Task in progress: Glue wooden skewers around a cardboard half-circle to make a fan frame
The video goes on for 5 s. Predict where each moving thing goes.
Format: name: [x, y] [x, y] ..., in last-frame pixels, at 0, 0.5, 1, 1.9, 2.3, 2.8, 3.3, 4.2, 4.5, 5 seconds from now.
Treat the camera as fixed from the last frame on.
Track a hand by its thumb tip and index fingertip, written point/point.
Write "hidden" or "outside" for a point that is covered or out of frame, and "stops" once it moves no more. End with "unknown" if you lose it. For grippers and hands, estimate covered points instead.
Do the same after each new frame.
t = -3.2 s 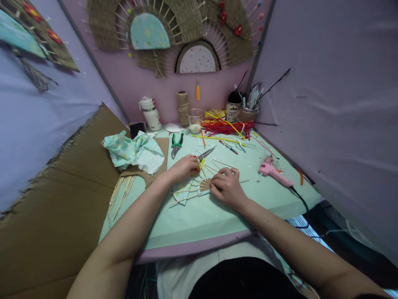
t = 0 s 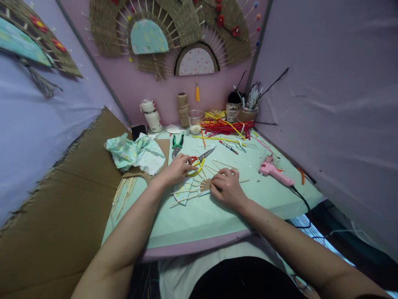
left hand: [188, 168]/[199, 169] [188, 170]/[198, 172] [189, 170]/[198, 172] [182, 163]/[194, 164] [179, 162]/[191, 163] [188, 170]/[197, 171] [191, 173]/[197, 172] [190, 174]/[202, 176] stops
right hand: [212, 183]/[213, 188] [212, 183]/[212, 188] [211, 183]/[213, 188] [212, 184]/[213, 189] [212, 183]/[213, 189] [211, 183]/[213, 189] [212, 183]/[212, 188] [209, 184]/[205, 182] stops

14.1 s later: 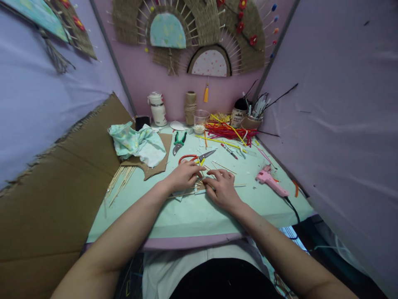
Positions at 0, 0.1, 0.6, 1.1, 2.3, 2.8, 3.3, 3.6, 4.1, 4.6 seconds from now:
pink hot glue gun: [269, 179] [269, 179] [269, 179] [269, 179] [269, 179] [269, 179] [269, 178] [272, 172] [226, 175] [218, 179]
left hand: [194, 176]/[206, 170] [194, 176]/[206, 170] [194, 176]/[206, 170] [194, 176]/[206, 170] [194, 177]/[207, 170] [184, 166]/[189, 164] [183, 168]/[185, 168] [178, 168]/[183, 167] [179, 170]/[182, 169] [180, 168]/[182, 171]
right hand: [206, 184]/[202, 182] [206, 184]/[203, 182] [206, 184]/[203, 182] [206, 184]/[203, 182] [206, 184]/[202, 182] [240, 171]/[238, 166] [266, 185]/[275, 185] [269, 175]/[278, 181] [231, 179]/[228, 188] [224, 182]/[223, 194]

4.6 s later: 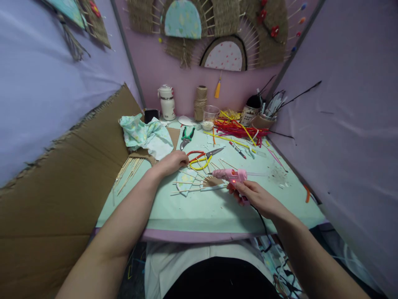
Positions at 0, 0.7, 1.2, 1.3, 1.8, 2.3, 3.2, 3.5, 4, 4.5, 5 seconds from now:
pink hot glue gun: [234, 176] [226, 179] [226, 179] [226, 179] [228, 180] [229, 181] [282, 171] [276, 175] [278, 178] stops
left hand: [186, 163]/[188, 166] [177, 159]/[180, 160] [178, 159]/[180, 161] [178, 159]/[180, 161] [179, 160]/[181, 161] [180, 160]/[182, 162] [184, 163]/[186, 165] [185, 163]/[186, 165] stops
right hand: [232, 181]/[229, 193] [226, 181]/[226, 194] [225, 182]/[228, 196] [225, 182]/[228, 196] [227, 183]/[232, 198] [229, 184]/[232, 198] [278, 175]/[288, 175] [273, 175]/[281, 171] [217, 185]/[211, 180] [212, 185]/[206, 180] [214, 184]/[208, 180]

